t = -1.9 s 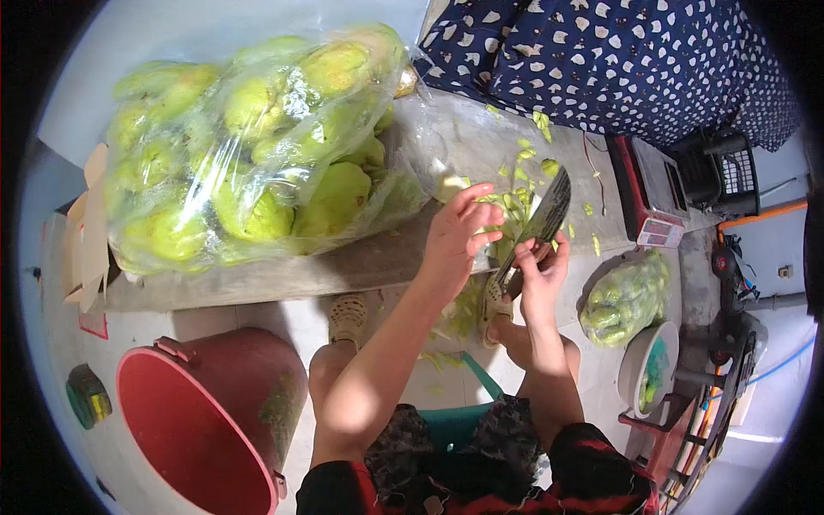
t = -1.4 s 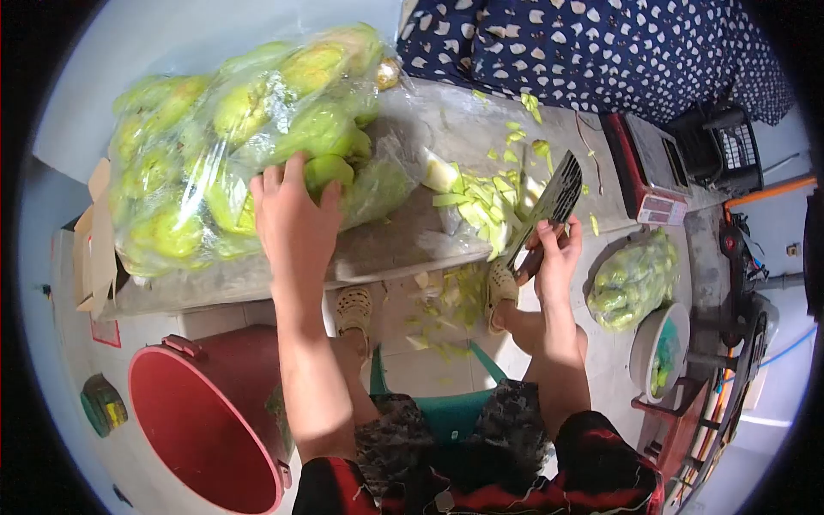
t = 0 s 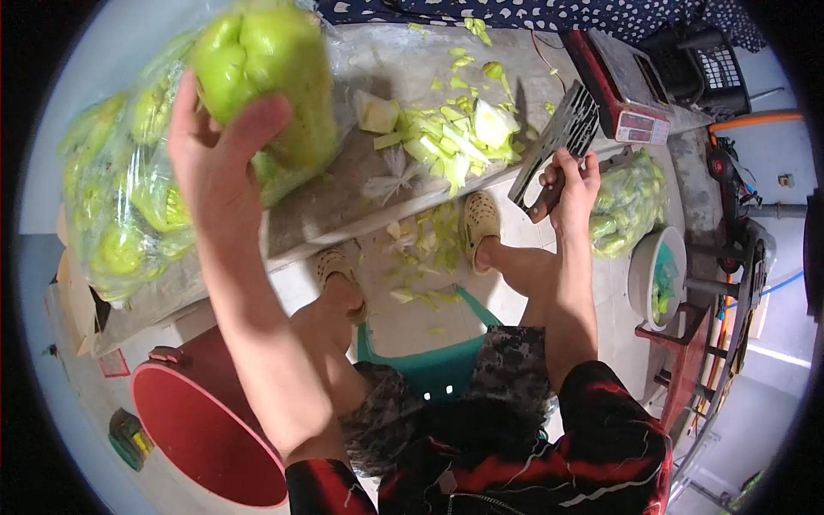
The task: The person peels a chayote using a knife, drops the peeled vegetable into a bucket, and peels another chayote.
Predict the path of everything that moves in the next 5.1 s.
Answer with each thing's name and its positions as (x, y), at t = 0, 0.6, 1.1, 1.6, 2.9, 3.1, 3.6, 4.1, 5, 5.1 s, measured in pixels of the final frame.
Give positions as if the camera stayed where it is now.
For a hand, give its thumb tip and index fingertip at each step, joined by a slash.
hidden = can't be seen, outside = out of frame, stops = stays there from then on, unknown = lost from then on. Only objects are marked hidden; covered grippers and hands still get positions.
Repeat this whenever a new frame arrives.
green chayote: (266, 80) (443, 126) (440, 129) (432, 126) (397, 127) (412, 129) (420, 126) (415, 130) (420, 135) (420, 135)
patterned cleaver knife with wooden handle: (556, 144) (495, 160) (468, 190) (479, 154) (507, 130) (464, 166) (432, 187) (468, 161) (494, 140) (481, 150)
left hand: (272, 92)/(246, 46) (476, 166)/(428, 103) (461, 156)/(423, 109) (462, 161)/(420, 106) (403, 175)/(406, 114) (434, 169)/(386, 100) (429, 157)/(383, 94) (424, 165)/(388, 91) (452, 170)/(404, 99) (448, 169)/(401, 96)
right hand: (562, 152)/(570, 157) (500, 172)/(515, 156) (476, 204)/(487, 175) (488, 172)/(498, 150) (503, 153)/(509, 143) (467, 189)/(482, 158) (456, 193)/(455, 179) (478, 178)/(483, 148) (499, 155)/(507, 141) (491, 162)/(498, 150)

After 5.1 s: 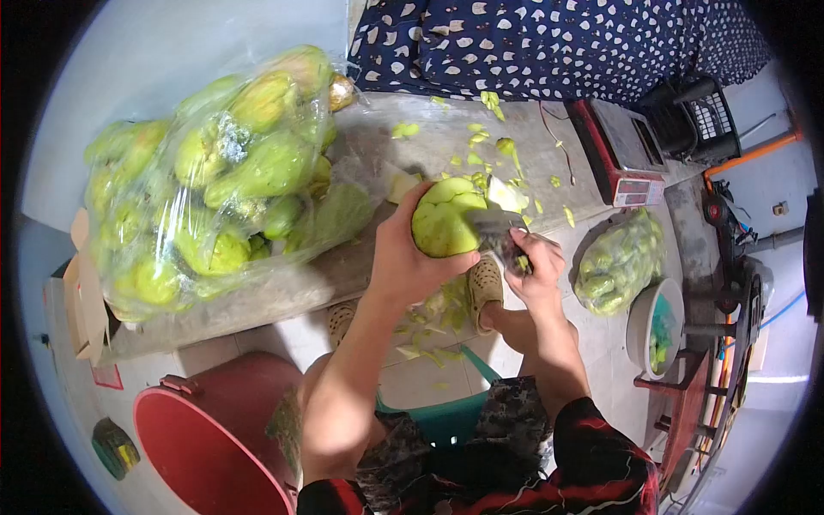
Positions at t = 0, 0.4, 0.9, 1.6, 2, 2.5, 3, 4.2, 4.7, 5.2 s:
green chayote: (447, 218) (453, 230) (442, 224) (450, 236) (414, 215) (433, 214) (443, 204) (414, 191) (407, 189) (392, 183)
patterned cleaver knife with wooden handle: (498, 234) (505, 228) (494, 246) (494, 212) (502, 205) (489, 223) (468, 254) (501, 195) (472, 202) (470, 207)
left hand: (473, 253)/(436, 186) (470, 270)/(448, 197) (463, 264)/(433, 194) (462, 280)/(449, 202) (365, 194)/(397, 176) (406, 192)/(430, 185) (454, 249)/(434, 184) (442, 218)/(399, 169) (437, 212)/(392, 167) (419, 201)/(375, 167)
right hand: (506, 244)/(513, 235) (511, 247)/(512, 230) (504, 243)/(507, 237) (496, 228)/(504, 234) (502, 225)/(508, 232) (504, 248)/(506, 226) (494, 256)/(497, 239) (509, 218)/(516, 200) (485, 234)/(479, 204) (512, 245)/(516, 234)

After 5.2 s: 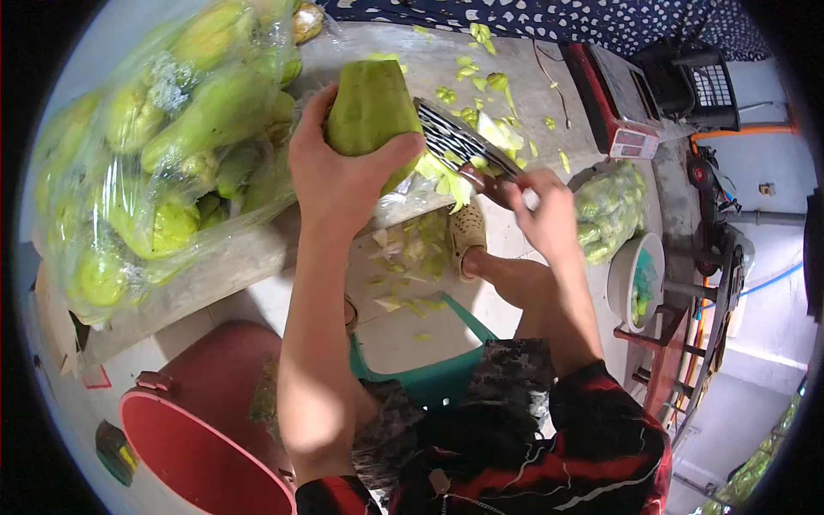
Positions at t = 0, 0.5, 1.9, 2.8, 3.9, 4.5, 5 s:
green chayote: (375, 113) (333, 106) (307, 114) (318, 104) (341, 105) (348, 101) (357, 100)
left hand: (413, 135)/(351, 94) (373, 117)/(315, 91) (346, 115)/(304, 94) (355, 114)/(305, 92) (381, 115)/(328, 91) (390, 115)/(338, 86) (396, 113)/(338, 85)
right hand: (513, 191)/(518, 178) (496, 279)/(505, 274) (507, 281)/(510, 260) (483, 287)/(483, 264) (462, 286)/(462, 267) stops

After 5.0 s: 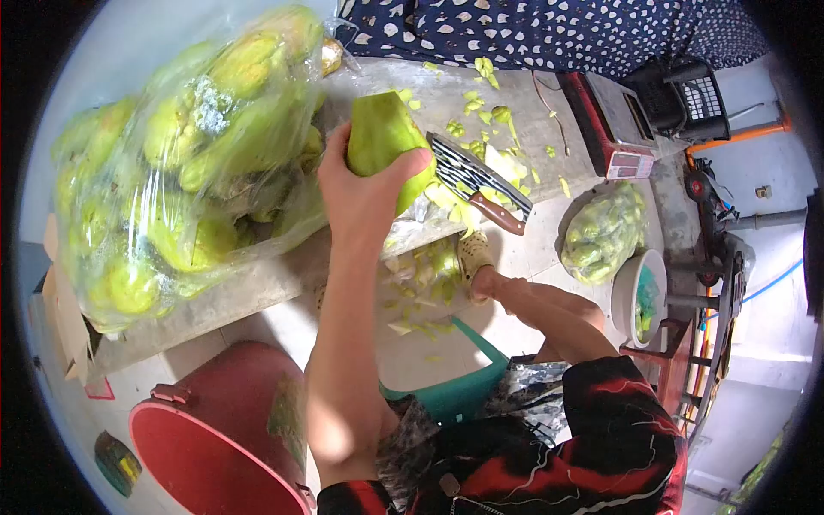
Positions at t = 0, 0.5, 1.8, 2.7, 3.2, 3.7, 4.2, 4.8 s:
green chayote: (389, 139) (384, 140) (383, 163) (422, 159) (418, 148) (429, 149) (442, 154) (445, 178)
patterned cleaver knife with wooden handle: (476, 179) (476, 179) (466, 177) (442, 233) (454, 205) (465, 211) (475, 217) (479, 179)
left hand: (425, 152)/(370, 124) (420, 151)/(369, 128) (358, 128)/(374, 122) (392, 132)/(416, 134) (386, 135)/(411, 138) (410, 136)/(424, 132) (427, 137)/(434, 127) (434, 144)/(431, 128)
right hand: (471, 306)/(470, 290) (472, 317)/(471, 301) (491, 212)/(491, 196) (458, 247)/(486, 237) (480, 226)/(497, 219) (484, 233)/(506, 222) (489, 228)/(517, 228) (500, 206)/(513, 208)

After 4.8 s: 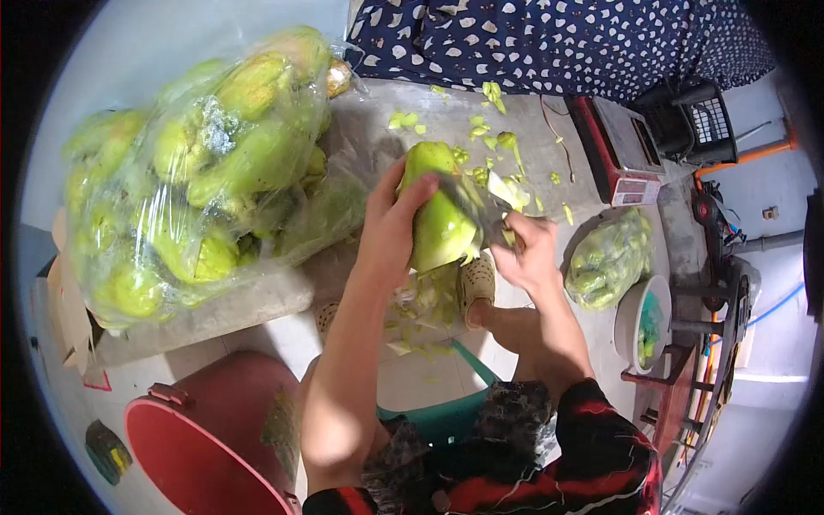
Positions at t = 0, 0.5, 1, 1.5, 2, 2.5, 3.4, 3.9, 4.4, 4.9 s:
green chayote: (440, 209) (443, 209) (431, 193) (429, 203) (437, 207) (445, 213) (420, 197) (418, 191) (417, 193) (433, 200)
patterned cleaver knife with wooden handle: (476, 209) (483, 208) (453, 272) (476, 202) (485, 204) (505, 199) (446, 270) (460, 250) (472, 243) (485, 252)
left hand: (430, 175)/(429, 157) (430, 176)/(440, 159) (391, 164)/(434, 157) (391, 166)/(427, 158) (413, 176)/(433, 158) (411, 176)/(444, 167) (379, 171)/(424, 166) (372, 176)/(410, 159) (374, 178)/(412, 158) (398, 185)/(427, 149)
right hand: (496, 237)/(509, 239) (499, 234)/(513, 235) (476, 283)/(503, 274) (489, 232)/(508, 236) (493, 226)/(509, 231) (507, 212)/(517, 217) (466, 281)/(490, 270) (468, 271)/(503, 260) (480, 252)/(508, 259) (491, 263)/(514, 265)

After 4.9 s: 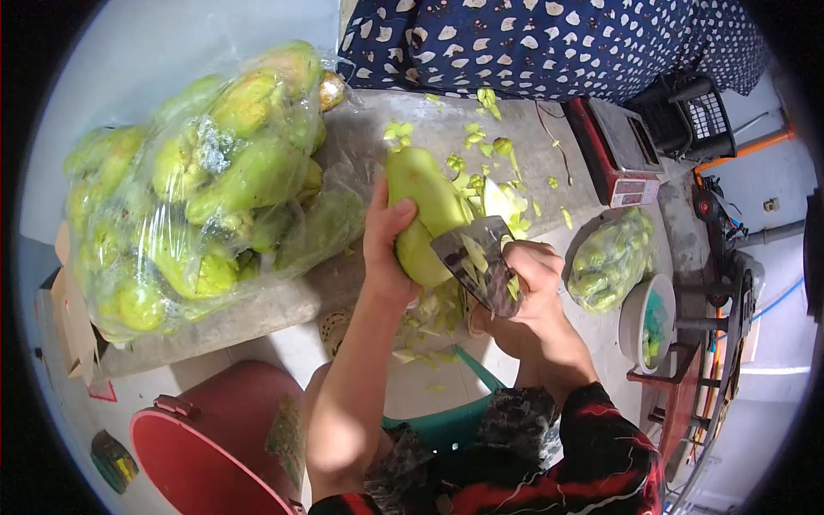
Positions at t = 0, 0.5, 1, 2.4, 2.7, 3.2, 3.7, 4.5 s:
green chayote: (425, 214) (445, 224) (447, 231) (407, 216) (414, 208) (419, 211) (434, 221) (452, 235)
patterned cleaver knife with wooden handle: (479, 263) (482, 210) (487, 225) (463, 231) (460, 269) (478, 258) (484, 224) (486, 200)
left hand: (389, 200)/(418, 163) (422, 214)/(440, 172) (427, 222)/(447, 174) (366, 204)/(409, 181) (371, 203)/(414, 178) (395, 213)/(411, 168) (411, 221)/(423, 164) (433, 248)/(446, 177)
right hand: (485, 273)/(509, 275) (497, 243)/(509, 248) (500, 250)/(516, 255) (470, 253)/(495, 255) (470, 277)/(500, 273) (485, 266)/(508, 270) (494, 248)/(507, 251) (502, 233)/(514, 238)

